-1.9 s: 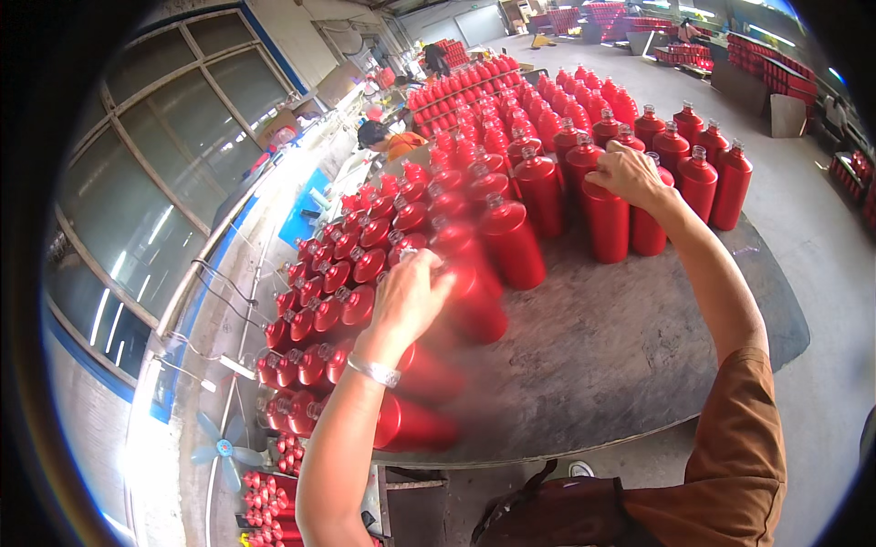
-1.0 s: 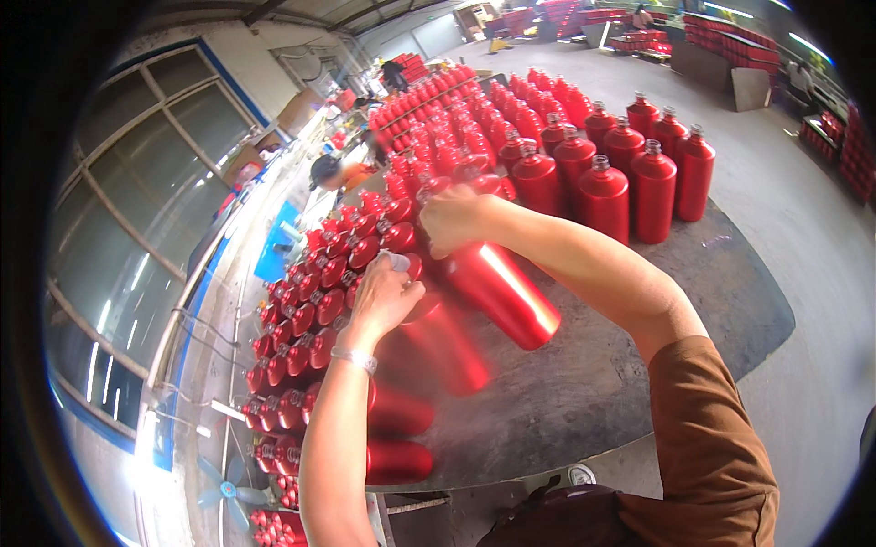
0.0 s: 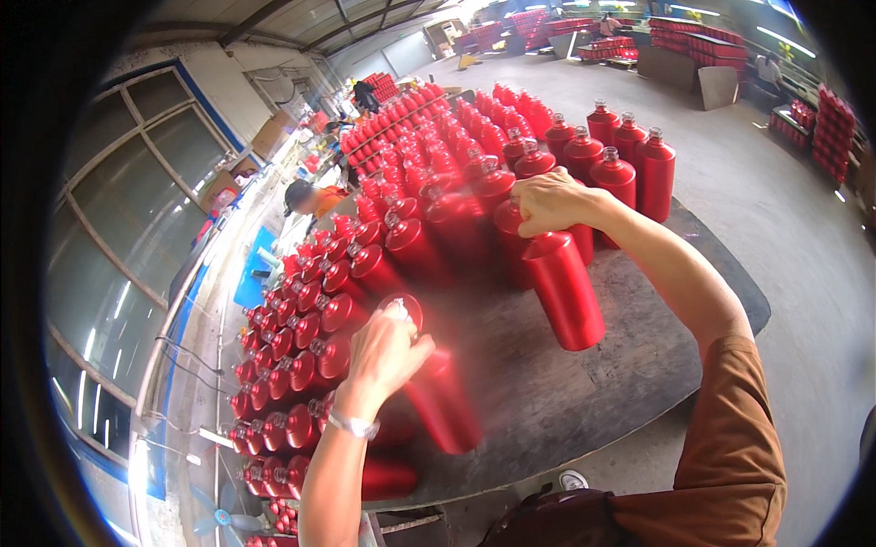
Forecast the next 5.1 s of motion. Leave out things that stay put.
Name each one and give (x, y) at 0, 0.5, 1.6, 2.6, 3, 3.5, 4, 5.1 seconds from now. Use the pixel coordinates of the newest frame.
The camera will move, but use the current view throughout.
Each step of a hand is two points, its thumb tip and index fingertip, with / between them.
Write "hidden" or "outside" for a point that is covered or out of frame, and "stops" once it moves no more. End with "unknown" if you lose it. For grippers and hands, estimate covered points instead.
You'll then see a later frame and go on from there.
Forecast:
pair of red bottles: (550, 271) (550, 261) hidden (297, 463) (321, 466) (325, 461) (324, 462) (289, 454)
pair of red bottles: (431, 386) (351, 437) outside outside outside outside outside (316, 521)
small white cloth: (397, 310) (251, 405) outside outside outside outside outside (318, 501)
left hand: (425, 339)/(401, 346) (274, 440)/(269, 457) outside outside outside outside outside (326, 514)/(325, 511)
right hand: (530, 230)/(544, 222) (522, 211)/(537, 203) unknown

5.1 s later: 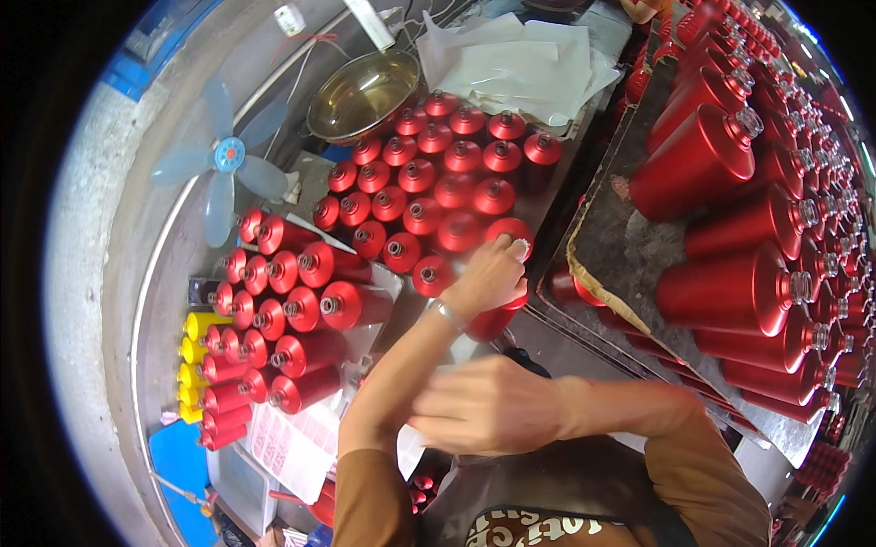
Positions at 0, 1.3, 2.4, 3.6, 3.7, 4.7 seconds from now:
pair of red bottles: (501, 284) (510, 211) hidden hidden hidden hidden
bunch of red bottles: hidden hidden (856, 373) (847, 346) (846, 346) (840, 367)
red bottle: hidden hidden hidden (845, 276) (844, 277) (838, 327)
small white cloth: (520, 249) (457, 204) hidden (864, 245) (862, 249) (864, 297)
left hand: (519, 280)/(515, 271) (480, 225)/(483, 216) unknown
right hand: (434, 433)/(449, 423) (562, 373)/(565, 372) (851, 384)/(863, 384) (866, 330)/(866, 331) (866, 329)/(866, 330) (858, 356)/(858, 354)

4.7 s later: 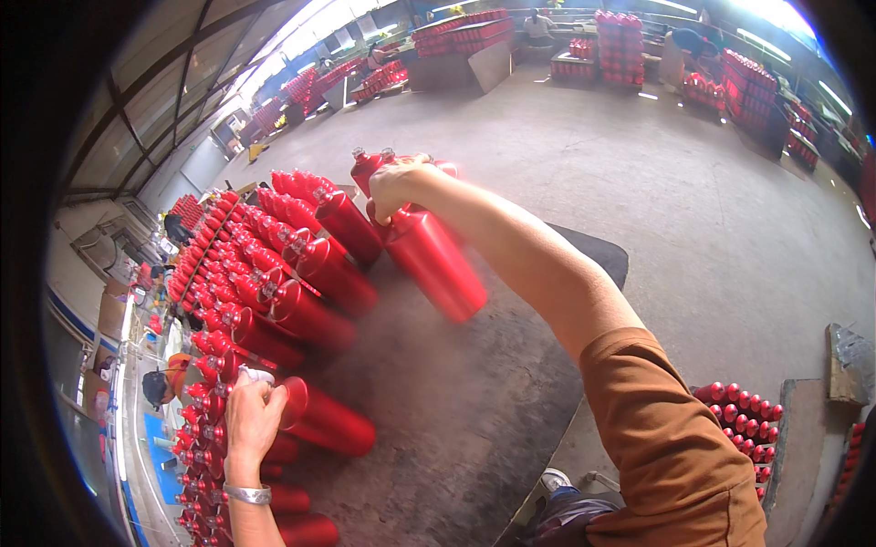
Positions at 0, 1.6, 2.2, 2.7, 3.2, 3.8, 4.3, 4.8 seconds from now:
bunch of red bottles: (427, 253) hidden outside outside outside outside stops
red bottle: (322, 417) hidden hidden outside outside outside stops

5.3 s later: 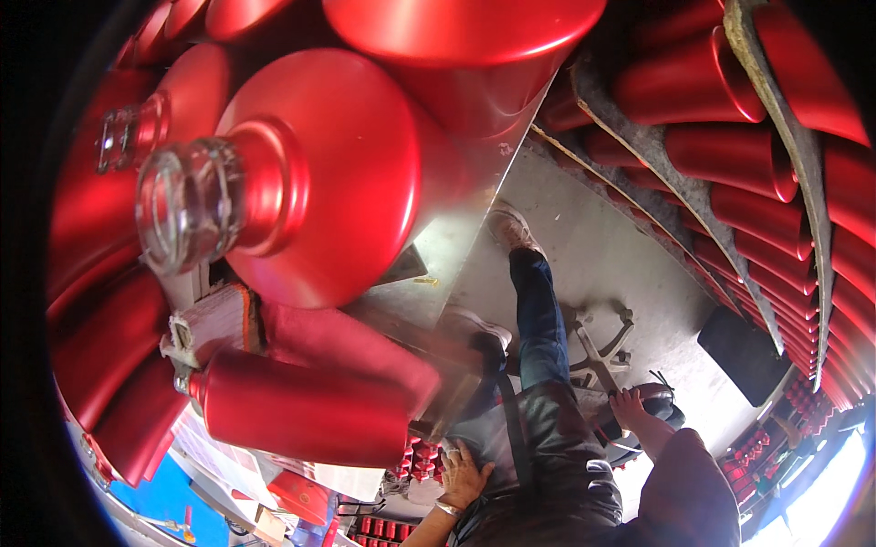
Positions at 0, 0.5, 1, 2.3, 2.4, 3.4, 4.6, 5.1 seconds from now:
left hand: (494, 466)/(456, 439) (486, 461)/(448, 431) (491, 457)/(450, 427) (448, 372)/(450, 364) (454, 372)/(458, 364) (538, 405)/(542, 396) (560, 411)/(567, 411) (357, 507)/(351, 516)
right hand: (620, 418)/(614, 400) (618, 411)/(614, 399) (608, 408)/(601, 393) (542, 261)/(524, 235) (549, 260)/(532, 234) (579, 252)/(570, 233) (637, 247)/(639, 236) (554, 322)/(537, 308)

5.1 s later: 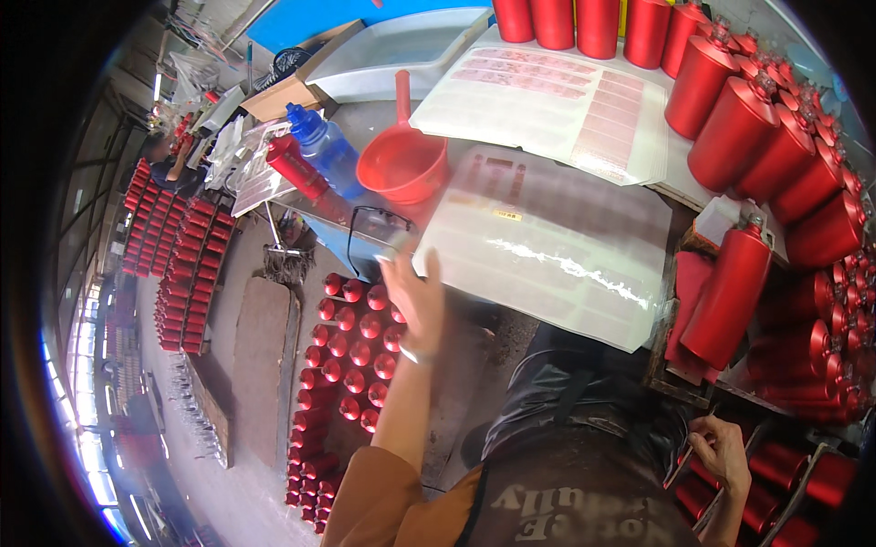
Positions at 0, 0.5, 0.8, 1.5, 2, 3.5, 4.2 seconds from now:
black-framed glasses: (379, 235) (364, 227) (517, 273) (545, 367) (572, 418) (565, 420) (589, 425)
small white cloth: (397, 246) (352, 235) hidden hidden hidden hidden hidden
left hand: (432, 253)/(414, 240) (377, 236)/(373, 237) (517, 302)/(511, 295) (483, 276)/(481, 263) (396, 195)/(390, 197) (360, 225)/(361, 230) (494, 319)/(490, 319)
right hand: (693, 440)/(696, 428) (678, 430)/(681, 408) (631, 379)/(623, 358) (615, 390)/(600, 377) (631, 433)/(619, 418) (622, 431)/(611, 419) (641, 436)/(634, 424)

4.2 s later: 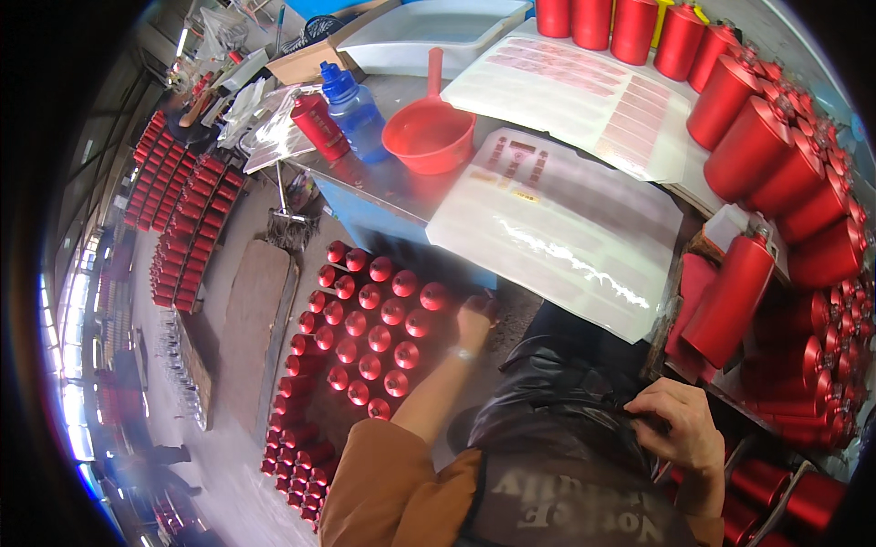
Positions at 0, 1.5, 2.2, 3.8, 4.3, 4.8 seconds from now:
black-framed glasses: (589, 406) (801, 499) (813, 485) hidden hidden hidden
small white cloth: hidden (850, 327) (829, 399) hidden hidden hidden
left hand: (496, 301)/(492, 301) (813, 397)/(821, 350) (811, 483)/(782, 430) unknown

